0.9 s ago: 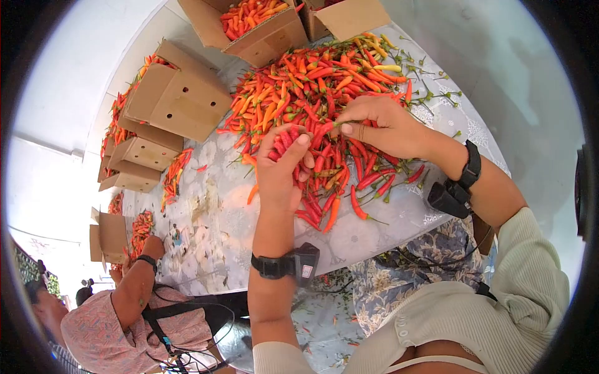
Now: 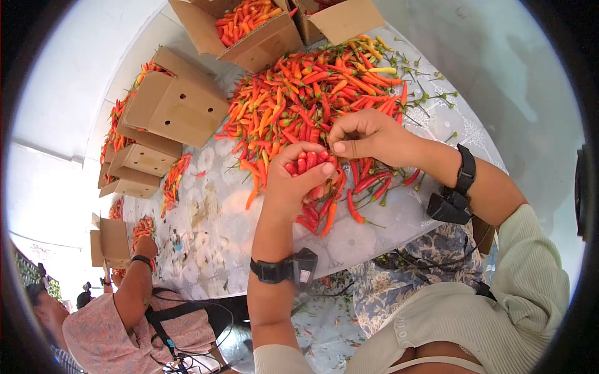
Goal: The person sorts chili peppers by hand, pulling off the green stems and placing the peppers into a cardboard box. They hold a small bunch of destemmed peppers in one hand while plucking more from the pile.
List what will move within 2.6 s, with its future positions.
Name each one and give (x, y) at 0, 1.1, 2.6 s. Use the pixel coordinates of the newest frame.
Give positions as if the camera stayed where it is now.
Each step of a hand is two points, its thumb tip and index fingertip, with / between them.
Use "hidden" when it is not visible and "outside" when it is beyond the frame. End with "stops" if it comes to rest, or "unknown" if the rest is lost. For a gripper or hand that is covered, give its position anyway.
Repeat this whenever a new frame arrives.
bunch of red chili peppers: (309, 168) (257, 164) (296, 161)
left hand: (329, 164)/(322, 151) (266, 146)/(262, 143) (326, 164)/(311, 148)
right hand: (333, 148)/(336, 153) (330, 217)/(322, 210) (322, 153)/(322, 137)

